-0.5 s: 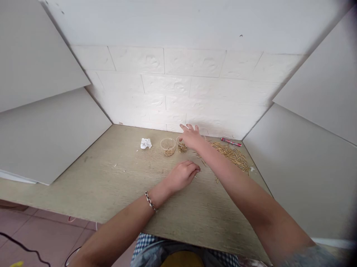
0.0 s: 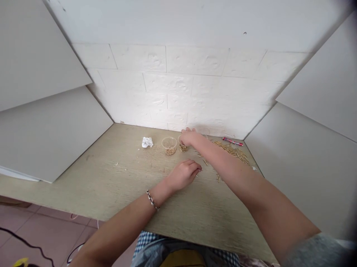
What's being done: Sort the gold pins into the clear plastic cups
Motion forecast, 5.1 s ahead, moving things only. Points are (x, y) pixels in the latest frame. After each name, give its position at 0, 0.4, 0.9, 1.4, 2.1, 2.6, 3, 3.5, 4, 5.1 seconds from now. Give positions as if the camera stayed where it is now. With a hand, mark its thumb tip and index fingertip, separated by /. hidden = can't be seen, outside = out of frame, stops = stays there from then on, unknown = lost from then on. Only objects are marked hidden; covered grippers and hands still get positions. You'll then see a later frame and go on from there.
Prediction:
left hand: (200, 170)/(201, 171) (200, 170)/(202, 171) (200, 170)/(201, 171) (193, 160)/(196, 163) (195, 159)/(196, 162) (195, 159)/(196, 162) (195, 159)/(196, 162) (196, 160)/(196, 162) (193, 160)/(195, 163) (192, 159)/(194, 162)
right hand: (179, 136)/(181, 131) (190, 136)/(192, 138) (186, 138)/(190, 141) (195, 135)/(196, 141) (200, 149)/(201, 162) (198, 150)/(201, 162) (197, 151)/(200, 163) stops

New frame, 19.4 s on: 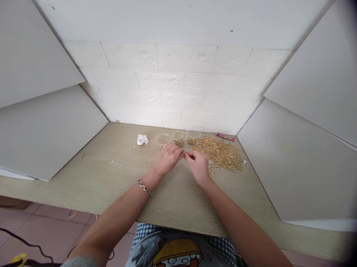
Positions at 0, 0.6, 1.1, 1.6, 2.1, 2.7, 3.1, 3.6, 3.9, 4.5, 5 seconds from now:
right hand: (186, 154)/(184, 156) (186, 155)/(184, 158) (186, 154)/(184, 157) (185, 154)/(184, 158) (186, 154)/(184, 157) (186, 155)/(184, 158) (185, 155)/(184, 158) (186, 154)/(184, 157) (186, 154)/(185, 155) (189, 150)/(187, 150) (191, 150)/(190, 149)

